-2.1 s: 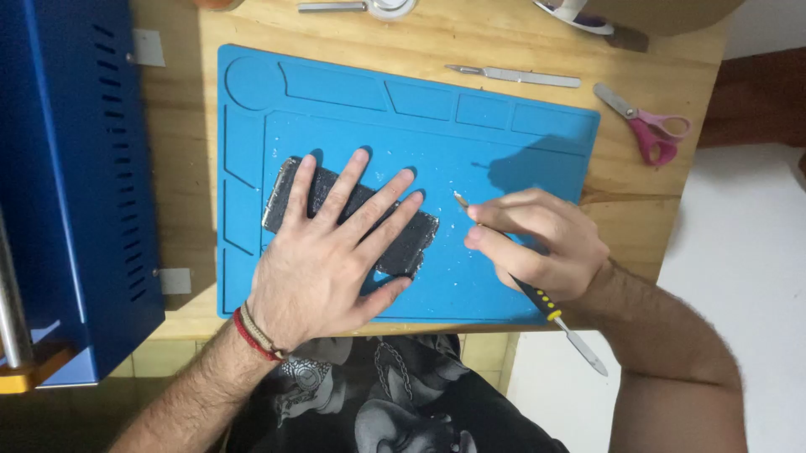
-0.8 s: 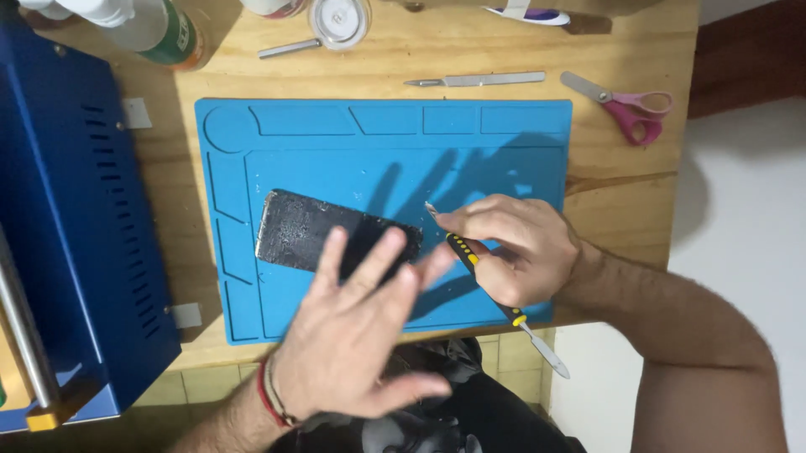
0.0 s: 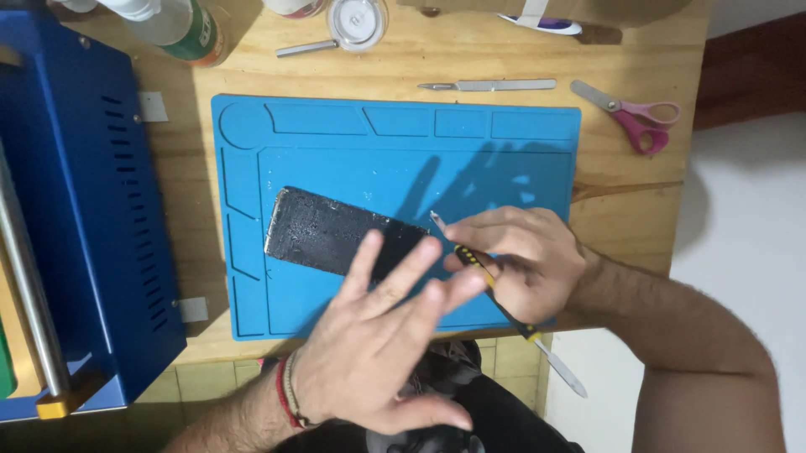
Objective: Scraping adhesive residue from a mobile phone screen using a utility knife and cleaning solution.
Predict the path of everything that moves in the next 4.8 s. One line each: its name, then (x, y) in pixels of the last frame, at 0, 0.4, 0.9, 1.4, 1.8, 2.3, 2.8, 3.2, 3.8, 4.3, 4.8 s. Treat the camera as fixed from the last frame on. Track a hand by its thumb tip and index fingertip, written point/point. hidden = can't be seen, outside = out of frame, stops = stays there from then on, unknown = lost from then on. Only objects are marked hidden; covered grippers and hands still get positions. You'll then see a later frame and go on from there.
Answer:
yellow and black scraper tool: (501, 297) (499, 191) (461, 232) (488, 185) (455, 223) (490, 179) (485, 191) (493, 203) (487, 222) (476, 230) (489, 187)
left hand: (470, 428)/(439, 290) (386, 297)/(359, 201) (380, 282)/(373, 211) stops
right hand: (474, 249)/(454, 235) (443, 220)/(458, 189) (412, 262)/(426, 246) (434, 213)/(449, 206) (409, 259)/(419, 246) (437, 210)/(453, 202) (434, 218)/(444, 228) (438, 230)/(453, 222) (428, 248)/(439, 246) (426, 251)/(442, 242) (433, 215)/(447, 218)

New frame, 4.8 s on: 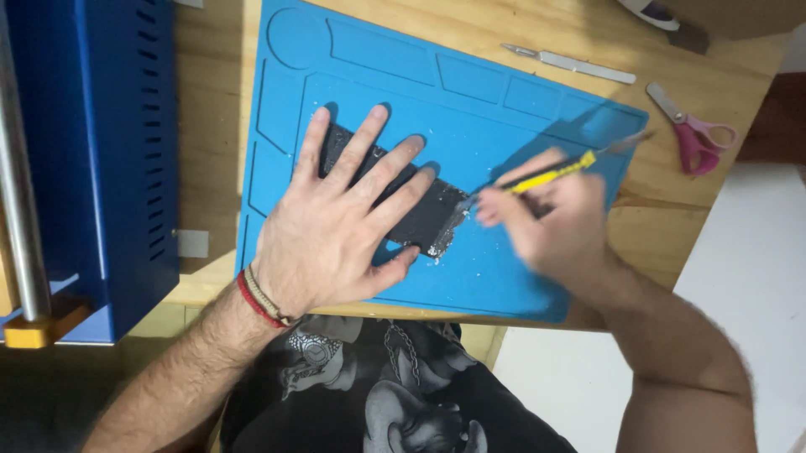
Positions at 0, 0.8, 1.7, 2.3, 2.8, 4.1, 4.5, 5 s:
yellow and black scraper tool: (549, 174) (500, 219) (519, 192) (529, 180) (493, 217) (549, 170) (488, 220) (531, 182)
right hand: (480, 190)/(494, 197) (442, 240)/(454, 231) (459, 209)/(463, 231) (468, 200)/(470, 223) (438, 241)/(452, 230) (481, 181)/(501, 181) (432, 239)/(450, 231) (464, 197)/(467, 224)

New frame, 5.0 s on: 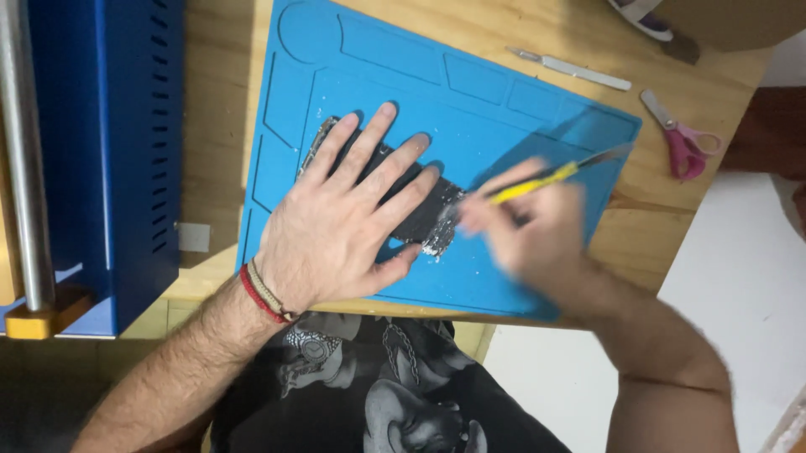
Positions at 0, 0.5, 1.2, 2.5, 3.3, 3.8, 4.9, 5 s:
black phone screen: (387, 186) (386, 186) (386, 186) (393, 215) (390, 223) stops
yellow and black scraper tool: (531, 184) (546, 161) (483, 216) (544, 165) (514, 197) (542, 171) (558, 151) (627, 127)
left hand: (423, 253)/(433, 175) (423, 253)/(432, 173) (423, 250)/(431, 173) (441, 236)/(374, 128) (420, 241)/(345, 199) (422, 244)/(348, 205) (423, 249)/(350, 201) (433, 261)/(357, 201)
right hand: (465, 197)/(468, 224) (483, 170)/(495, 177) (429, 238)/(445, 227) (477, 182)/(480, 178) (451, 208)/(454, 213) (474, 180)/(476, 184) (496, 158)/(490, 167) (562, 125)/(560, 128)

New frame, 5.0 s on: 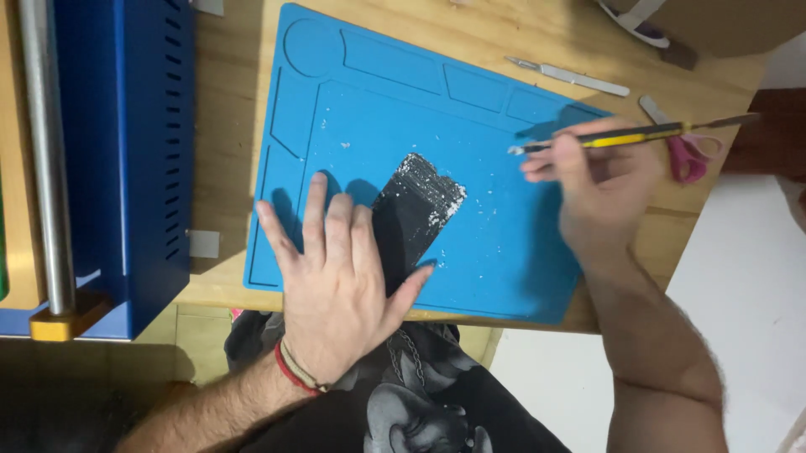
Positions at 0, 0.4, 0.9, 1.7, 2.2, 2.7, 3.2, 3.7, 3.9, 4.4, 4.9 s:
black phone screen: (397, 232) (374, 212) (382, 200) (377, 199) (386, 200) (380, 198) stops
yellow and black scraper tool: (623, 136) (596, 147) (536, 178) (520, 199) (570, 167) (536, 131) (526, 125) stops
clear bottle with green label: hidden hidden hidden hidden hidden outside (515, 320) (506, 360) (492, 354) (484, 351) (474, 306)
white bottle cap: hidden hidden hidden hidden hidden hidden (536, 370) (498, 428) (482, 427) (456, 406) (440, 358)
left hand: (437, 267)/(362, 210) (378, 258)/(418, 173) (392, 251)/(413, 172) (382, 258)/(412, 183) (385, 260)/(416, 181) outside (508, 372)/(551, 344) (507, 452)/(537, 404) (498, 443)/(514, 414) outside/(528, 407) (476, 389)/(460, 333)
right hand: (561, 134)/(559, 137) (532, 162)/(527, 161) (475, 192)/(476, 191) (458, 205)/(457, 207) (501, 164)/(508, 164) (529, 155)/(565, 177) (509, 344)/(469, 248) (494, 429)/(480, 399) (454, 397)/(444, 367) (443, 394)/(428, 355) (441, 325)/(446, 291)

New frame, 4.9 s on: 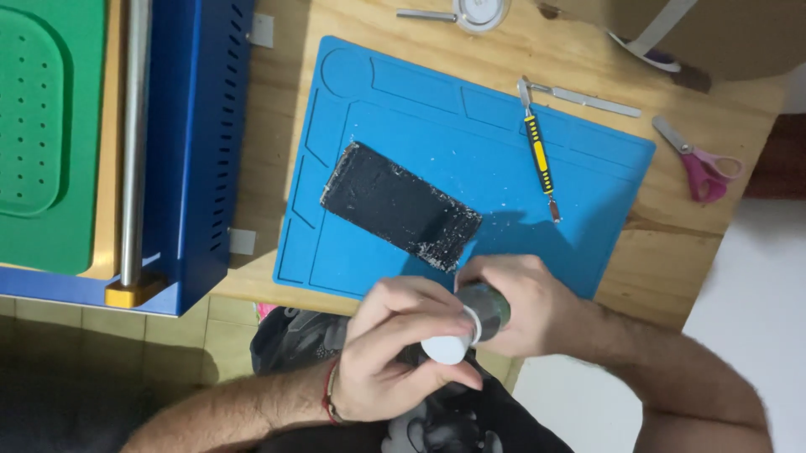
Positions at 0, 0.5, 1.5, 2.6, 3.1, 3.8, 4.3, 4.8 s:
clear bottle with green label: (485, 311) (530, 217) (485, 228) (475, 233) (357, 168) (370, 179) (497, 265) (437, 337)
white bottle cap: (445, 346) (381, 323) (392, 319) (383, 324) (381, 321) (383, 320) (386, 319) (398, 365)
left hand: (478, 378)/(464, 324) (402, 329)/(381, 324) (408, 326)/(382, 331) (381, 328)/(383, 330) (388, 330)/(376, 328) (389, 328)/(378, 328) (391, 342)/(390, 319) (415, 394)/(415, 364)
right hand: (452, 327)/(458, 295) (528, 211)/(521, 196) (484, 206)/(459, 217) (474, 222)/(451, 222) (342, 144)/(330, 162) (356, 156)/(341, 173) (496, 262)/(495, 233) (417, 376)/(420, 303)

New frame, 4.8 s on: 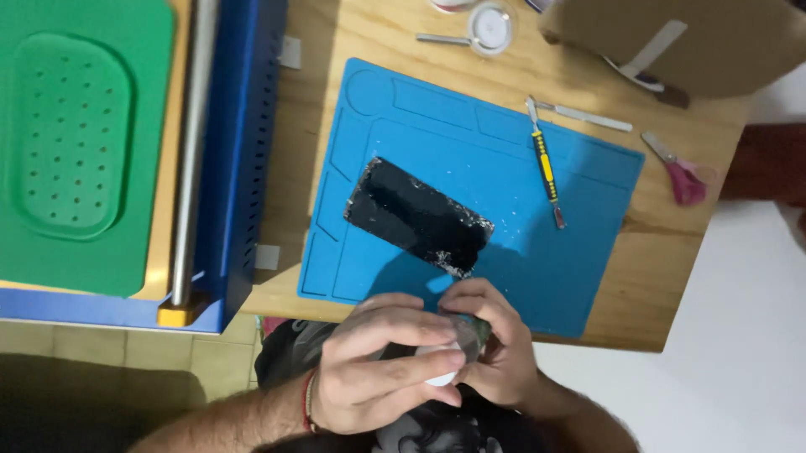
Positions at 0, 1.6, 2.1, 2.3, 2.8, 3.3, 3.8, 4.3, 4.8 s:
yellow and black scraper tool: (545, 164) (545, 164) (532, 180) (561, 162) (559, 194) (587, 171) stops
clear bottle with green label: (466, 338) (350, 38) (359, 19) (363, 11) outside stops
white bottle cap: (438, 366) (356, 7) hidden hidden hidden hidden hidden hidden hidden
left hand: (455, 392)/(457, 364) (371, 20)/outside unknown
right hand: (448, 377)/(442, 308) (556, 210)/(568, 196) (538, 193)/(544, 186) (558, 186)/(559, 174) (516, 212)/(534, 196) (538, 175)/(558, 163) stops

